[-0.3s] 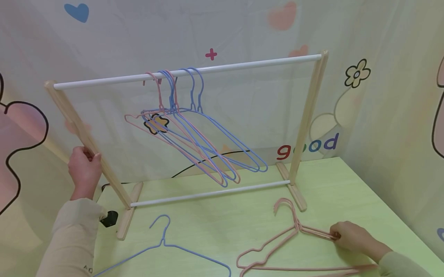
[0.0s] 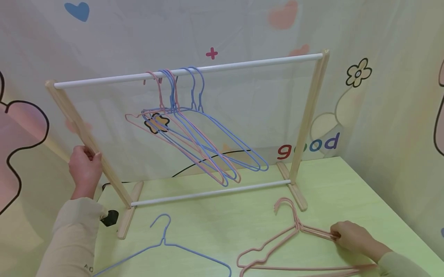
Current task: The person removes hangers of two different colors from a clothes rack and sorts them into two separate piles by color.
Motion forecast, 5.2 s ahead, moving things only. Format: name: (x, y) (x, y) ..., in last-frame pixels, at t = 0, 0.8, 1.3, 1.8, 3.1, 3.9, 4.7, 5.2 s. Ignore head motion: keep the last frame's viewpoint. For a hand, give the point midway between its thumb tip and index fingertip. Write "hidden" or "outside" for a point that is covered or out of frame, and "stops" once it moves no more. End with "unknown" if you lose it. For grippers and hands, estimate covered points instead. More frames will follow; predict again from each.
blue wire hanger: (210, 131) (210, 131) (210, 131) (210, 131) (211, 132) (239, 120) (276, 146) (268, 166)
right hand: (331, 233) (330, 234) (329, 228) (308, 196) (242, 144) (275, 135) (315, 163) (303, 184)

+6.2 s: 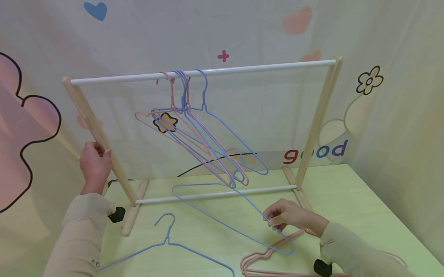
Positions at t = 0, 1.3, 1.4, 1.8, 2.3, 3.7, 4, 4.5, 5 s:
blue wire hanger: (234, 205) (175, 243) (172, 244) (166, 249) (168, 253) (169, 258) stops
right hand: (267, 218) (221, 246) (219, 246) (212, 247) (213, 247) (225, 213) (233, 180) (238, 136) (232, 135)

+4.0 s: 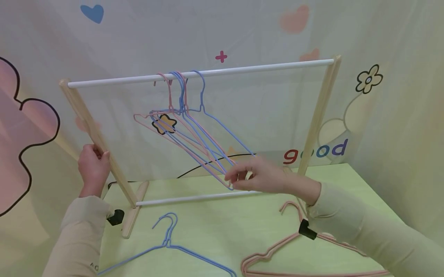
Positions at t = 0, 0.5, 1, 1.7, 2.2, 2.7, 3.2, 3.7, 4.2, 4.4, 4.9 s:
blue wire hanger: (208, 133) (208, 133) (209, 134) (222, 116) (254, 132) (268, 155) (259, 188) (239, 210) (209, 225) (196, 232) (171, 249)
right hand: (232, 181) (236, 137) (231, 136) (252, 130) (287, 142) (299, 163) (287, 188) (268, 207) (240, 221) (229, 228) (207, 241)

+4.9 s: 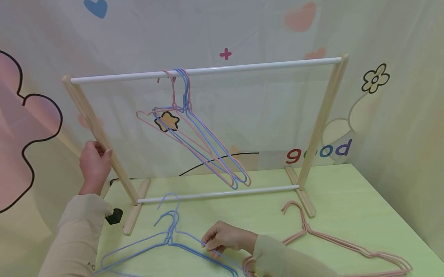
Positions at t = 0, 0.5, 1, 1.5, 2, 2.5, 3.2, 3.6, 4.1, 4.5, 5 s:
blue wire hanger: (173, 248) (170, 252) (171, 256) stops
pink wire hanger: (200, 135) (200, 135) (200, 135) (200, 135) (200, 135) (200, 135) (200, 137) (203, 131) (221, 116) (275, 130) (312, 157)
right hand: (209, 240) (205, 242) (207, 246) (206, 237) (213, 213) (220, 159) (221, 146) (227, 142) (257, 132) (313, 138) (345, 165)

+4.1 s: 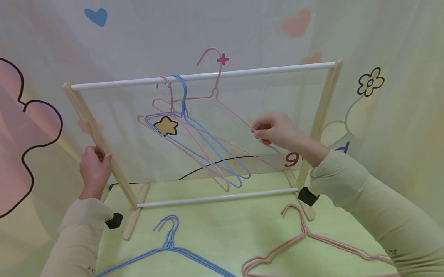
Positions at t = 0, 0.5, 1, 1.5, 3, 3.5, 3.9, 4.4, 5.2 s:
pink wire hanger: (219, 119) (272, 133) (309, 160) (310, 194) (313, 251) stops
right hand: (255, 135) (310, 141) (342, 167) (345, 197) (347, 238) (323, 215) (301, 193) (256, 164) (225, 152)

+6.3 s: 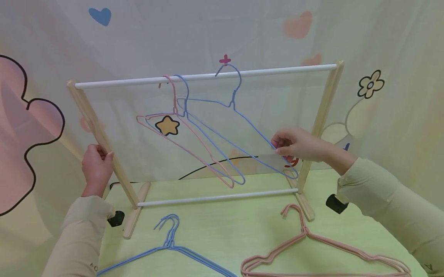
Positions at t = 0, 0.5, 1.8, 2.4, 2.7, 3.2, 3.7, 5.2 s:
blue wire hanger: (236, 128) (254, 160) (200, 223) (172, 250) (168, 254) (171, 257) stops
right hand: (274, 151) (291, 178) (242, 230) (220, 250) (215, 253) (217, 253) (217, 255) (230, 217)

